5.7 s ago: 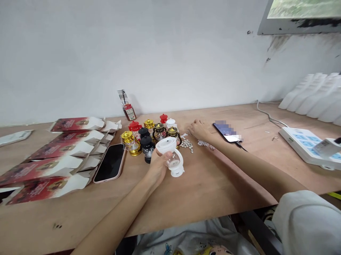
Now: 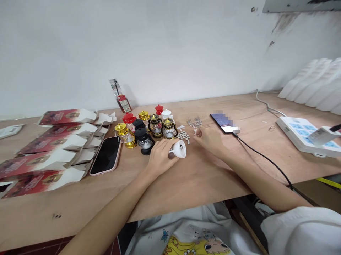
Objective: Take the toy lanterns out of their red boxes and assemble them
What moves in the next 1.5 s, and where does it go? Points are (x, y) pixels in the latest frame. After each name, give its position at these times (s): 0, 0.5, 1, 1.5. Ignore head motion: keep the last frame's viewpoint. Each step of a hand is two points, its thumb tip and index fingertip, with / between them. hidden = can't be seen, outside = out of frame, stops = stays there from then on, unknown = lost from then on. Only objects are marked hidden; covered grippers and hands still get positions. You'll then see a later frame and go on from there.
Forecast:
right hand: (197, 135)/(198, 138) (182, 144)/(181, 145) (180, 145)/(177, 144) (179, 145)/(180, 145)

